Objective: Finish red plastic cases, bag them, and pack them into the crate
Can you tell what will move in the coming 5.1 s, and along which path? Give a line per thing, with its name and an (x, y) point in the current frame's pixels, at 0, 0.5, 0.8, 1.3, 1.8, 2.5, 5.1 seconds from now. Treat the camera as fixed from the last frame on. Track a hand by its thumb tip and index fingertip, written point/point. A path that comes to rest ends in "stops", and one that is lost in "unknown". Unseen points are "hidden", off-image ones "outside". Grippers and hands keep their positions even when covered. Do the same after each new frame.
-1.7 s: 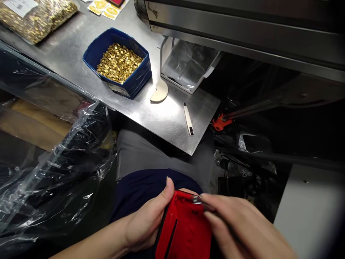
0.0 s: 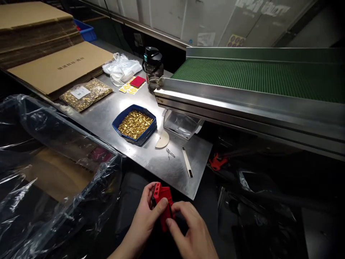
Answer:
red and black plastic case: (163, 205) (161, 205) (165, 202) (161, 203) (153, 201) (153, 199) (132, 238)
left hand: (165, 196)/(159, 183) (154, 194)/(162, 183) (156, 217)/(162, 181) (155, 206)/(161, 182) (147, 200)/(158, 181) (139, 190)/(151, 179) (122, 245)/(137, 206)
right hand: (169, 220)/(169, 218) (177, 205)/(171, 203) (171, 220)/(169, 218) (167, 217)/(165, 216) (159, 217)/(157, 212) (161, 216)/(158, 212) (157, 136)/(164, 134)

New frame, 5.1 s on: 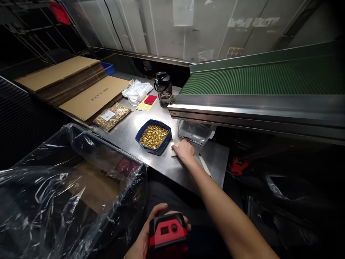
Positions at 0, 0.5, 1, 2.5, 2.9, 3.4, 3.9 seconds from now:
red and black plastic case: (168, 236) (173, 233) outside outside outside stops
cream half-round pad: (176, 150) (211, 211) outside hidden outside outside outside
left hand: (162, 240)/(167, 208) (158, 206)/(175, 202) (188, 225)/(197, 230) (185, 227)/(196, 235) (185, 225)/(196, 236) (187, 227)/(197, 238) (187, 227)/(198, 239)
right hand: (174, 145)/(179, 143) (209, 214)/(203, 212) outside unknown

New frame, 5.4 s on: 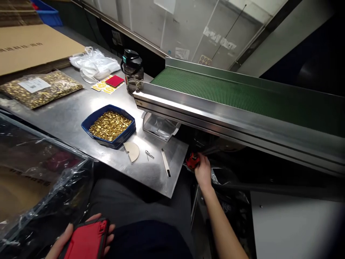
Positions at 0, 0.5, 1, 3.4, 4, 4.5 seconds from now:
red and black plastic case: hidden (100, 249) (104, 241) (125, 220) (143, 206) (140, 193)
orange air blow gun: (193, 161) (198, 196) hidden (190, 163) (185, 166) (189, 162)
right hand: (191, 159)/(192, 153) (200, 194)/(191, 189) unknown

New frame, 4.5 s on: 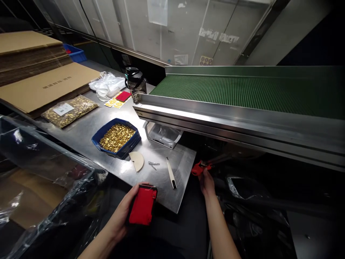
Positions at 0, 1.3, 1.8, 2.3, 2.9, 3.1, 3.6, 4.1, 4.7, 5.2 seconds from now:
red and black plastic case: (143, 205) (149, 184) (146, 183) (146, 183) (146, 183) (146, 183) (146, 183) (146, 183) (146, 183) (154, 187)
small clear plastic bag: hidden hidden hidden hidden (153, 155) (162, 169) (183, 201) (155, 241) (114, 216) (125, 216)
left hand: (141, 184)/(148, 184) (152, 167)/(153, 169) (139, 165)/(145, 164) (132, 171)/(138, 172) (147, 153)/(148, 154) (155, 163)/(156, 162) (177, 189)/(178, 180) (145, 238)/(143, 239) (107, 218)/(108, 226) (113, 213)/(114, 217)
right hand: (205, 165)/(201, 165) (155, 144)/(157, 147) unknown

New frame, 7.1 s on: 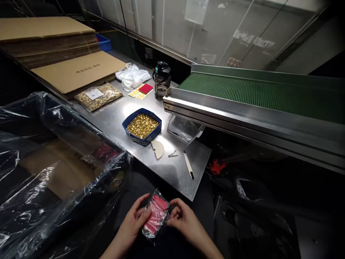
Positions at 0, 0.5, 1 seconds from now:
red and black plastic case: (155, 215) (157, 222) (156, 223)
small clear plastic bag: (156, 214) (157, 219) (157, 221)
left hand: (153, 206)/(149, 195) (157, 213)/(151, 196) (152, 213)/(155, 204)
right hand: (166, 225)/(168, 211) (167, 233)/(167, 225) (173, 223)/(173, 217)

